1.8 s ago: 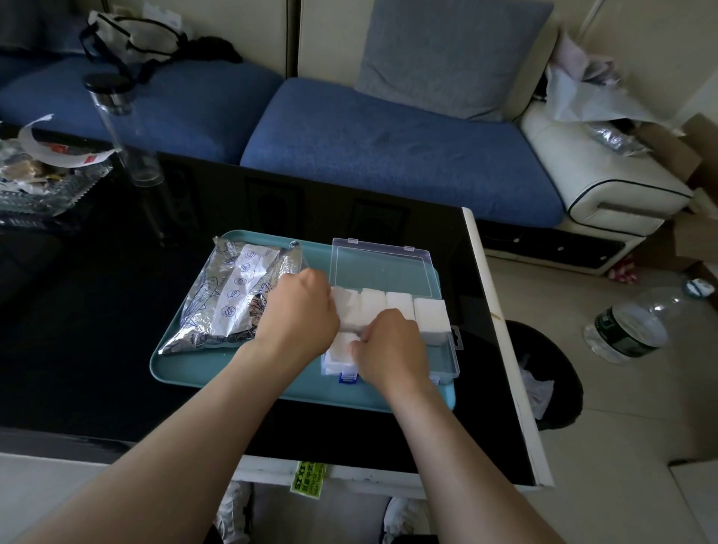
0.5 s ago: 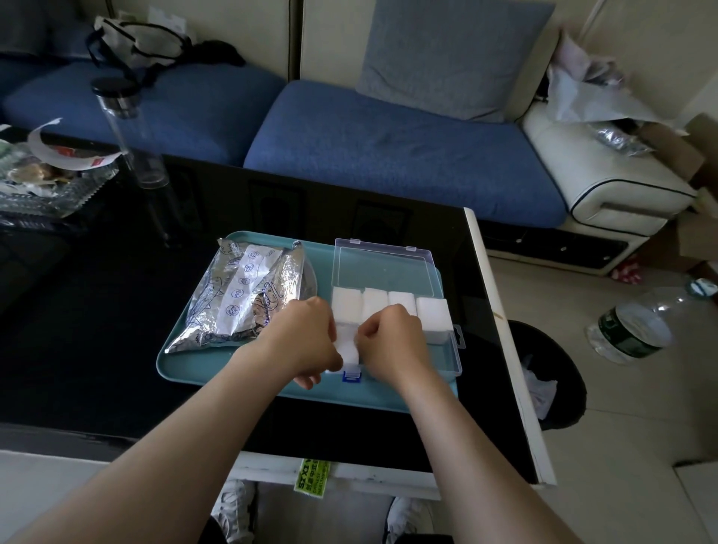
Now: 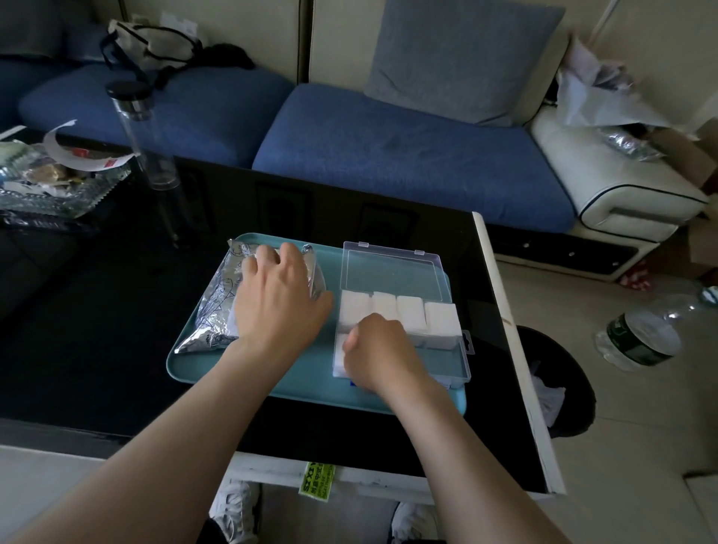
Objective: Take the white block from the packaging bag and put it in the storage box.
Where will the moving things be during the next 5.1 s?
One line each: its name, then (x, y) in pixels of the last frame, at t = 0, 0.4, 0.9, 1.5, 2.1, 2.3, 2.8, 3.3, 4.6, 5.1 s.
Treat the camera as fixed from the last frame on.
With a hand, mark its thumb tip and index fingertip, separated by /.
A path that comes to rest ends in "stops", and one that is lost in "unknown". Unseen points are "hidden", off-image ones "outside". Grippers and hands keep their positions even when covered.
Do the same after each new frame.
silver foil packaging bag: (230, 297) (237, 293) (256, 302) (261, 314) (232, 308) (219, 313) (241, 316) stops
white square pads: hidden hidden hidden (262, 304) (291, 259) (316, 260) (373, 286) (413, 318) (389, 290) (396, 292)
left hand: (325, 289)/(293, 276) (300, 275)/(271, 282) (237, 272)/(230, 300) (242, 264)/(237, 301) (283, 267)/(263, 261) (292, 258)/(307, 249) (356, 267)/(373, 290) (374, 281)/(392, 300) (356, 284)/(382, 288) (380, 289)/(401, 290)
right hand: (361, 351)/(354, 356) (347, 312)/(333, 295) (291, 311)/(294, 332) (290, 308)/(296, 327) (327, 265)/(328, 281) (347, 261)/(340, 268) (383, 282)/(393, 284) (410, 290)/(398, 282) (461, 264)/(445, 267) (416, 279)/(405, 282)

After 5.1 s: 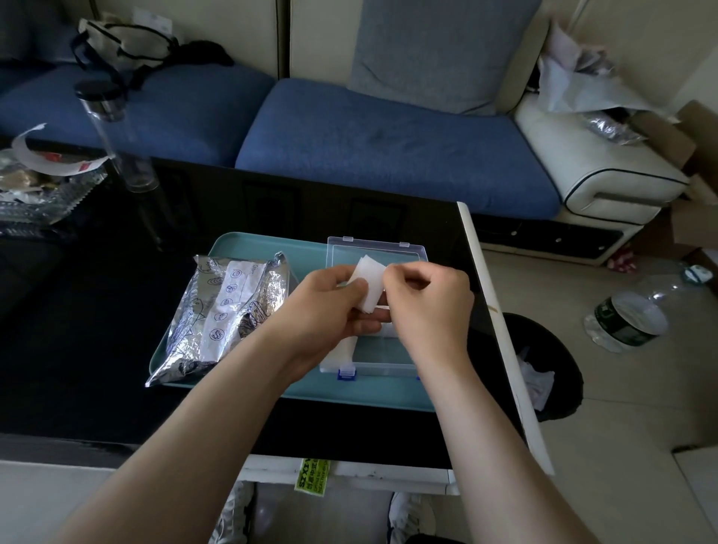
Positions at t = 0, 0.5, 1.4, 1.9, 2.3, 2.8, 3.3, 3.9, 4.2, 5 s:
silver foil packaging bag: (224, 314) (224, 314) (212, 312) (256, 306) (260, 296) (262, 290) (249, 294) (254, 293) (248, 300) (228, 304)
white square pads: (368, 283) (363, 322) (335, 341) stops
white square pads: hidden hidden hidden hidden hidden hidden (264, 282) (274, 307) (277, 281) (345, 244)
left hand: (360, 281)/(382, 282) (304, 267)/(311, 263) (264, 277)/(251, 287) (235, 300)/(221, 280) (262, 288)/(239, 282) (260, 290)/(236, 281) (230, 280)/(222, 271) (227, 283)/(228, 273) (221, 275)/(217, 267) (329, 232)/(334, 248)
right hand: (396, 270)/(386, 273) (379, 314)/(384, 337) (323, 298)/(322, 308) (286, 315)/(293, 294) (279, 311)/(269, 318) (277, 297)/(279, 295) (269, 293)/(268, 304) (256, 308)/(260, 318) (276, 285)/(275, 270) (346, 247)/(356, 228)

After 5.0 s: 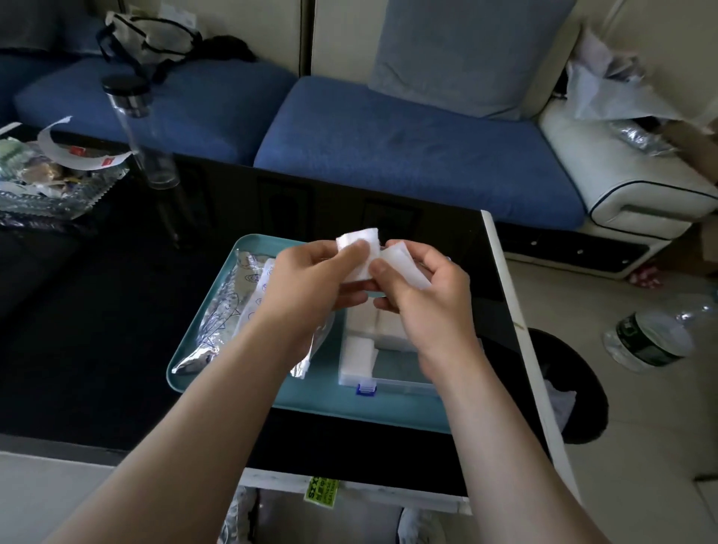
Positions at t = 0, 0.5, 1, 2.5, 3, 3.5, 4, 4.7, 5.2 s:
silver foil packaging bag: (238, 312) (238, 312) (238, 312) (238, 312) (238, 312) (238, 312) (243, 315) (261, 300) (261, 338)
white square pads: (376, 257) (407, 268) (416, 269) (398, 276) (385, 327) (357, 357) stops
left hand: (360, 244)/(362, 260) (374, 259)/(384, 266) (398, 260)/(413, 267) (395, 275)/(403, 276) (340, 296)/(352, 301) (330, 336)/(350, 335) (323, 285)/(285, 282) (250, 289)/(239, 278) (261, 291)/(239, 285)
right hand: (378, 260)/(388, 241) (426, 257)/(426, 241) (421, 260)/(429, 248) (414, 262)/(404, 272) (388, 312)/(398, 314) (359, 352)/(376, 359) (367, 348)/(358, 350) (279, 328)/(277, 317) (277, 311)/(277, 306)

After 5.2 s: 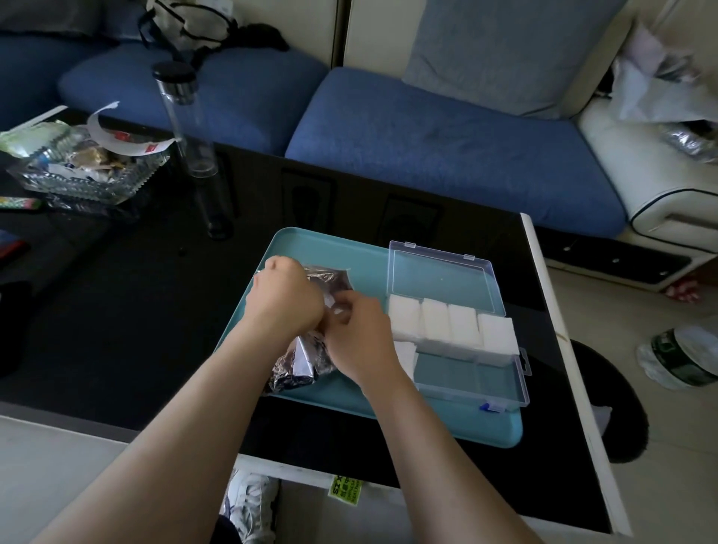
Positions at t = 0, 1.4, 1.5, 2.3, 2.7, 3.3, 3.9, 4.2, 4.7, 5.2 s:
silver foil packaging bag: (301, 334) (308, 333) (310, 333) (305, 305) (284, 307) stops
white square pads: (330, 301) (351, 284) (352, 288) (376, 285) (429, 252) (455, 256) (442, 261) (448, 268) (443, 265) (440, 269)
left hand: (307, 287)/(283, 279) (319, 262)/(327, 260) (317, 265)/(338, 265) (312, 296)/(324, 286) (380, 278)/(382, 261) (450, 266)/(453, 266) (424, 269)/(432, 264) (428, 274)/(450, 273) (447, 293)/(439, 271) (435, 278)/(448, 269)
right hand: (322, 308)/(322, 304) (327, 290)/(334, 279) (334, 289)/(336, 288) (392, 275)/(390, 259) (442, 252)/(454, 225) (487, 253)/(477, 240) (520, 255)/(515, 248) (482, 256)/(474, 246) (481, 255)/(485, 253) (474, 266)/(465, 256)

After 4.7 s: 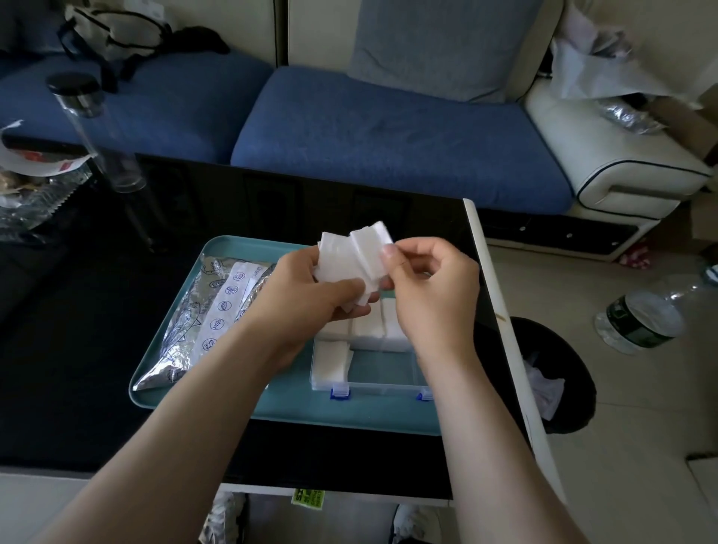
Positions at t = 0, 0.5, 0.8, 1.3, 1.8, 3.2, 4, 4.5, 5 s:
white square pads: (355, 260) (353, 265) (357, 264) (348, 258) (354, 265) (360, 256) (358, 266) (375, 259) (370, 261)
left hand: (361, 289)/(355, 266) (346, 274)/(362, 264) (352, 274)/(359, 265) (324, 251)/(344, 246) (330, 262)/(353, 258) (335, 264)/(357, 253) (349, 278)/(366, 266) (359, 260)/(358, 252) (363, 250)/(370, 263)
right hand: (389, 247)/(395, 244) (385, 259)/(377, 249) (375, 262)/(377, 244) (371, 268)/(382, 244) (373, 264)/(372, 242) (381, 259)/(385, 245) (376, 267)/(369, 254) (388, 259)/(374, 254) (386, 249)/(383, 241)

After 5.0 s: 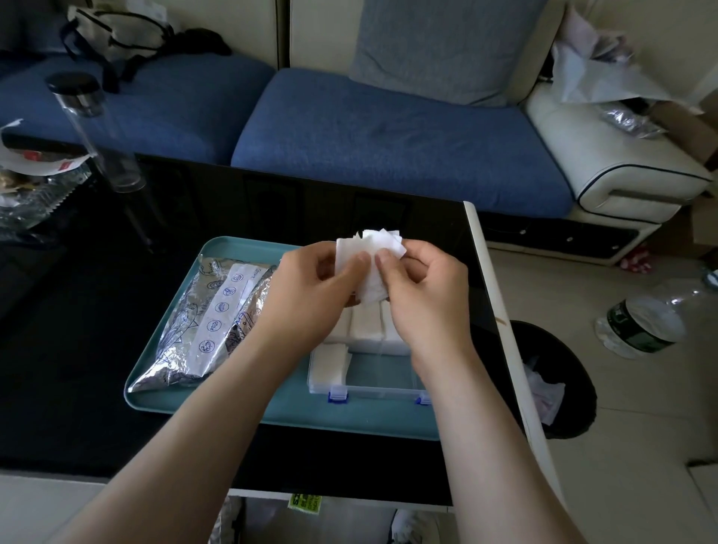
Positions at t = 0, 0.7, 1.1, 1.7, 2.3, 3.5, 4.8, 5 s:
white square pads: (369, 262) (349, 269) (365, 275) (364, 282) (367, 294) (368, 261) (361, 271) (359, 267)
left hand: (362, 251)/(368, 265) (328, 258)/(343, 258) (348, 271)/(367, 267) (344, 263)/(362, 274) (348, 272)/(371, 287) (361, 262)/(368, 266) (353, 256)/(366, 272) (338, 255)/(352, 269)
right hand: (385, 251)/(382, 243) (402, 261)/(385, 268) (371, 263)/(382, 264) (367, 277)/(380, 271) (365, 280)/(378, 286) (406, 259)/(405, 242) (371, 266)/(370, 257) (401, 261)/(385, 256)

